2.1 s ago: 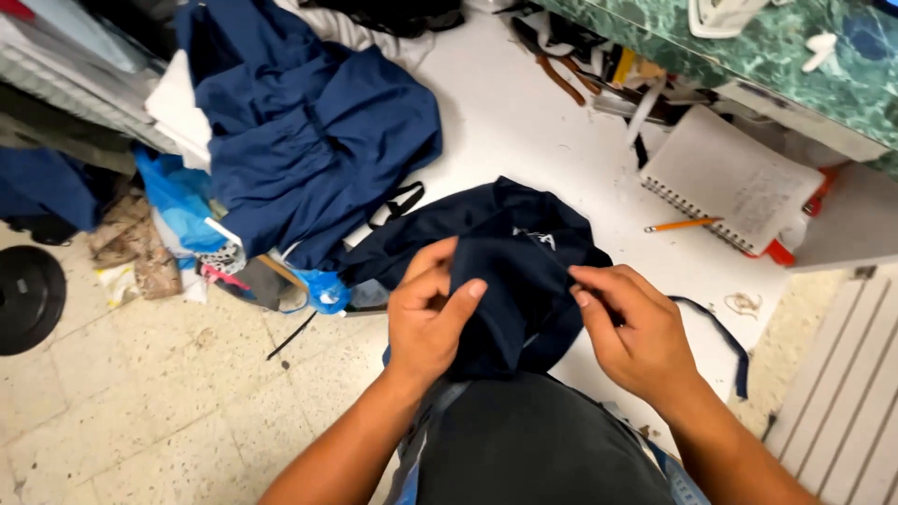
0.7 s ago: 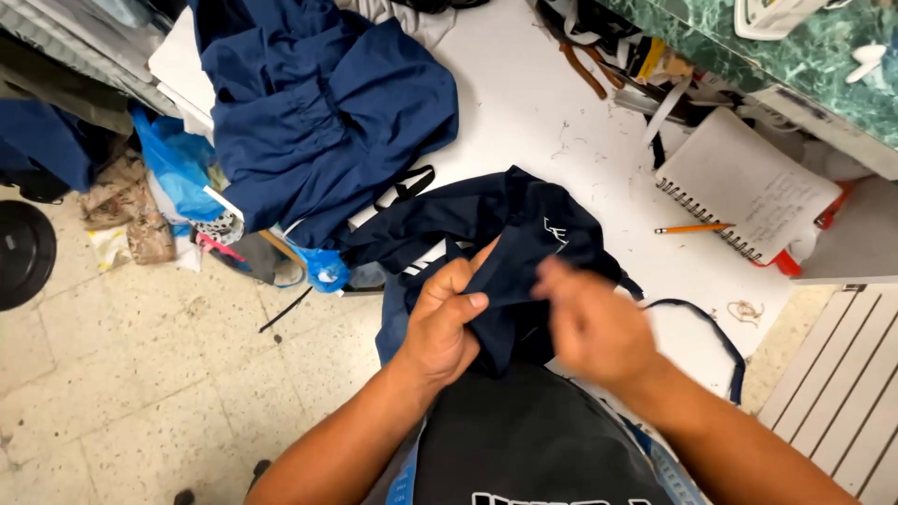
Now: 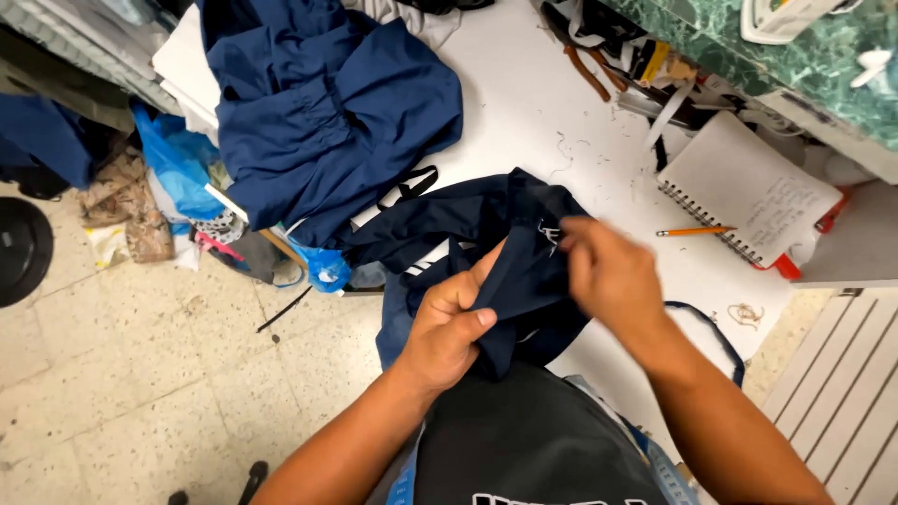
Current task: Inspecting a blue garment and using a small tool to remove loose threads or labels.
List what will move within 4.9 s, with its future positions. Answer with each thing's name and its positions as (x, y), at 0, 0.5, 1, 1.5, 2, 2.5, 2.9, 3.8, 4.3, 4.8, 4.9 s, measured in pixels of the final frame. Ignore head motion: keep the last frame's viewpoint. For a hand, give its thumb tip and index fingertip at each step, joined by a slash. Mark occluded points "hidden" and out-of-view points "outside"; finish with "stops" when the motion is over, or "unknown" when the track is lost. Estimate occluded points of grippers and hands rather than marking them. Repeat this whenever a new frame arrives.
dark navy garment with white embroidery: (498, 260) (498, 258) (498, 253) (494, 259) (500, 255) (490, 246) (490, 269) (482, 271) (486, 262) (500, 274) (505, 267)
thin metal blade tool: hidden hidden (509, 278) (511, 274) (513, 271) (515, 266) (592, 225) hidden hidden (563, 210) (559, 209)
left hand: (496, 315)/(456, 323) (491, 306)/(456, 320) (491, 312)/(457, 321) (481, 315)/(448, 326) (492, 328)/(452, 337) (506, 322)/(469, 334) (473, 314)/(478, 296) (464, 283)/(439, 320) (465, 283)/(440, 315) (484, 283)/(447, 312) (485, 290)/(444, 315)
right hand: (581, 248)/(561, 230) (558, 267)/(550, 263) (573, 239)/(580, 258) (569, 252)/(570, 266) (577, 227)/(581, 245) (545, 261)/(539, 255) (619, 250)/(603, 244) (534, 260)/(538, 255) (540, 288)/(523, 278) (568, 265)/(556, 242) (540, 297)/(523, 276)

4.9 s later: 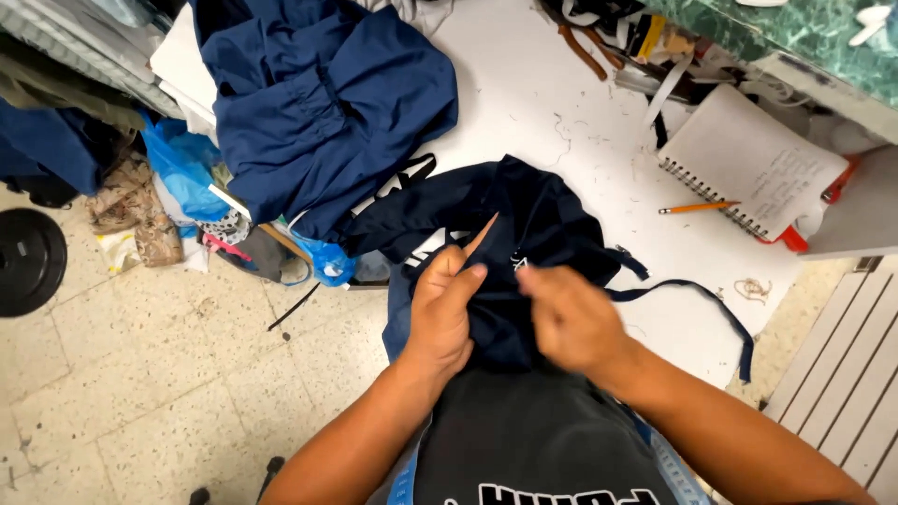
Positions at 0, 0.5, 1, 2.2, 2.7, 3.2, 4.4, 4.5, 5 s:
dark navy garment with white embroidery: (505, 245) (497, 257) (497, 246) (497, 255) (489, 251) (482, 264) (497, 262) (499, 254) (479, 259)
thin metal blade tool: (559, 189) (544, 186) hidden (542, 224) (552, 197) (564, 166) (579, 175) (564, 178) (498, 192)
left hand: (486, 270)/(447, 295) (472, 290)/(432, 301) (463, 281)/(437, 297) (490, 280)/(468, 283) (477, 279)/(463, 319) (478, 270)/(463, 308) (499, 279)/(472, 313) (500, 280)/(475, 314) (498, 287)/(477, 306)
right hand: (543, 277)/(525, 257) (555, 241)/(541, 215) (544, 242)/(528, 227) (569, 258)/(557, 238) (521, 265)/(496, 251) (572, 229)/(554, 235) (584, 227)/(574, 210) (556, 259)/(538, 241) (502, 235)/(517, 167)

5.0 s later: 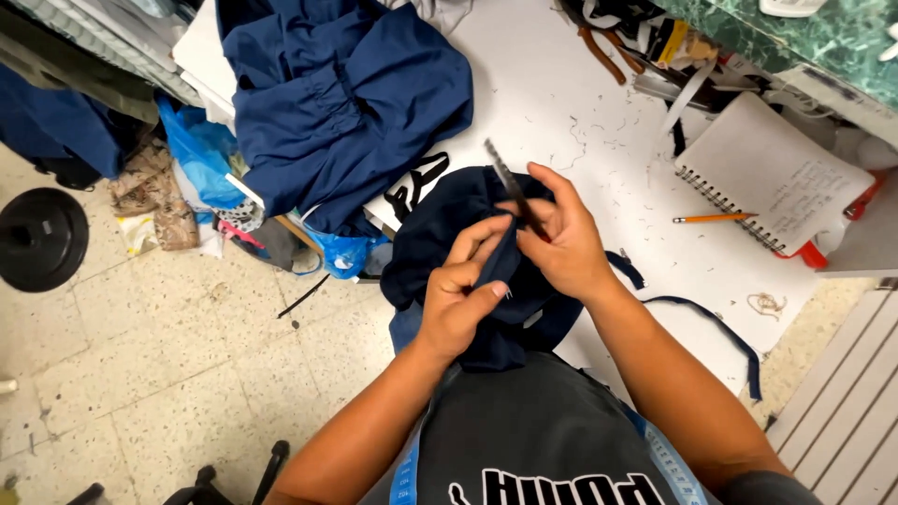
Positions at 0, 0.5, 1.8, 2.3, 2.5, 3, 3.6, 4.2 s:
dark navy garment with white embroidery: (491, 257) (489, 252) (499, 213) (496, 215) (497, 220) (502, 220) (510, 207) (515, 206)
thin metal blade tool: (514, 189) (533, 186) (560, 231) (568, 216) (571, 210) (579, 194) (540, 191) (501, 189)
left hand: (509, 286)/(486, 304) (460, 245)/(492, 246) (513, 285)/(472, 296) (501, 283)/(465, 301) (501, 287)/(467, 304) (508, 293)/(471, 309) (504, 290)/(470, 300) (465, 269)/(441, 268)
right hand: (515, 233)/(535, 165) (521, 231)/(544, 172) (536, 272)/(560, 234) (550, 272)/(527, 253) (570, 249)/(551, 234) (579, 230)/(568, 238) (569, 245)/(546, 226) (521, 212)/(514, 188)

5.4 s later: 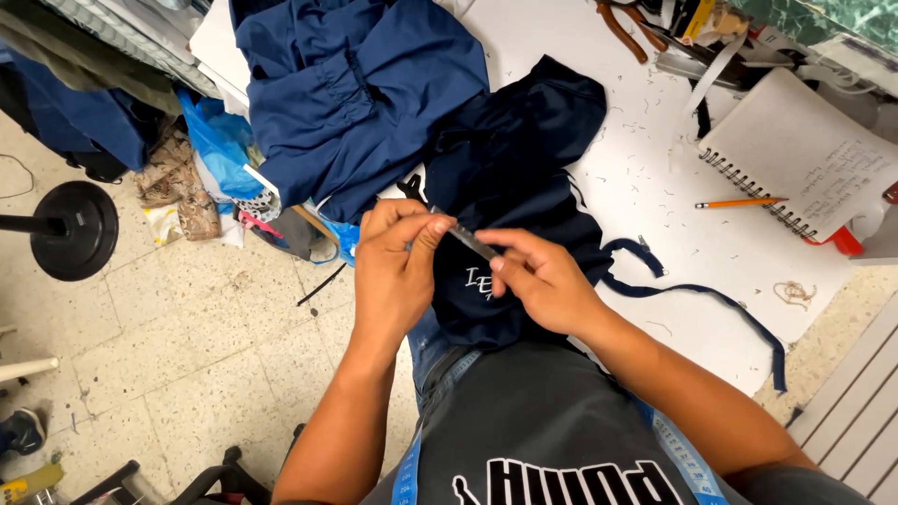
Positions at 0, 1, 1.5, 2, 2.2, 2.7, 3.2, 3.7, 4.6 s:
dark navy garment with white embroidery: (516, 196) (510, 219) (503, 271) (505, 194) (417, 141) (492, 237) (468, 237) (446, 244) (468, 238)
thin metal blade tool: (470, 240) (551, 234) (489, 334) (460, 332) (469, 340) (610, 352) (499, 220) (499, 290) hidden
left hand: (444, 218)/(454, 221) (576, 374)/(583, 359) (460, 178)/(465, 187) (465, 26)/outside (256, 42)/(268, 81) (441, 228)/(440, 233) (387, 204)/(420, 189) (409, 239)/(422, 248) (489, 262)/(463, 291)
right hand: (497, 265)/(477, 240) (543, 279)/(551, 236) (511, 378)/(473, 333) (474, 381)/(440, 348) (484, 367)/(461, 339) (617, 362)/(612, 360) (488, 269)/(490, 234) (515, 300)/(489, 285) (572, 250)/(537, 231)

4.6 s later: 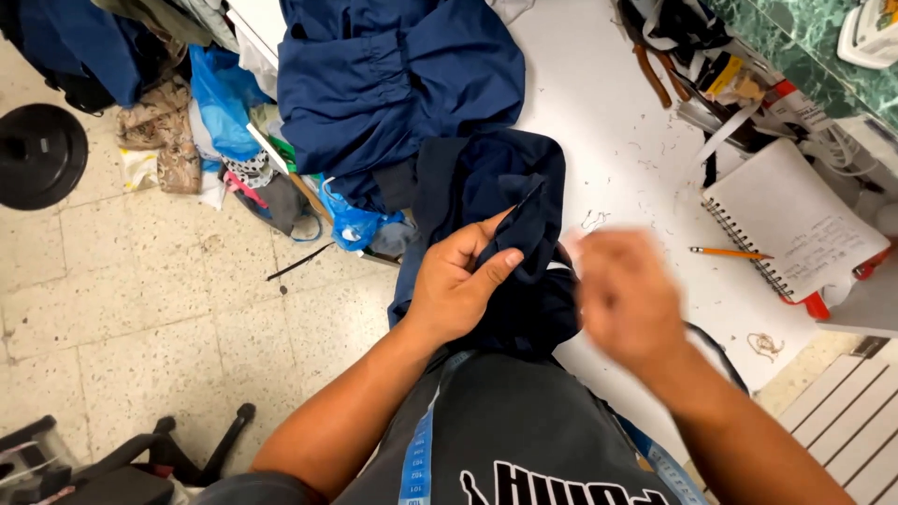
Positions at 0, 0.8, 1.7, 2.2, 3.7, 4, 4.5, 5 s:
dark navy garment with white embroidery: (494, 231) (511, 238) (512, 231) (500, 231) (494, 225) (494, 225) (492, 228) (498, 238)
thin metal blade tool: hidden (617, 170) hidden hidden (548, 208) (542, 206) (527, 247) (588, 201)
left hand: (512, 258)/(479, 282) (520, 247)/(488, 272) (519, 251)/(488, 272) (464, 257)/(445, 268) (512, 315)/(497, 337) (479, 279)/(465, 270) (517, 286)/(503, 286) (500, 278)/(484, 283)
right hand: (591, 260)/(563, 237) (624, 235)/(606, 219) (605, 240)/(585, 214) (544, 243)/(525, 218) (536, 251)/(529, 239) (530, 252)/(520, 227) (538, 278)/(535, 262) (602, 252)/(592, 232)

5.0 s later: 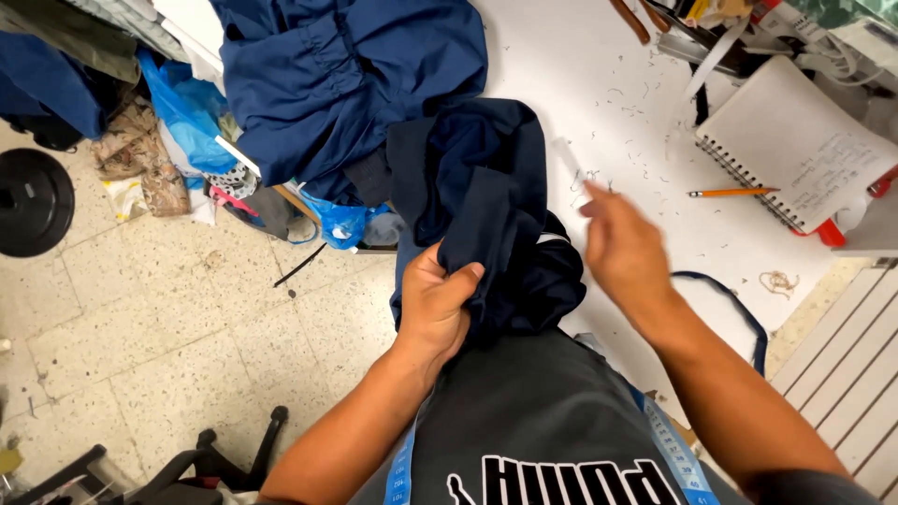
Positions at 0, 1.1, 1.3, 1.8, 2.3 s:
dark navy garment with white embroidery: (484, 217) (476, 225) (480, 222) (483, 191) (481, 183)
thin metal blade tool: (571, 166) (522, 196) (513, 204) (519, 186) (523, 175)
left hand: (488, 264)/(471, 273) (442, 293)/(436, 254) (457, 239)/(441, 239) (490, 268)/(493, 246) (497, 306)/(511, 288)
right hand: (593, 220)/(579, 200) (553, 225)/(537, 201) (543, 236)/(531, 207) unknown

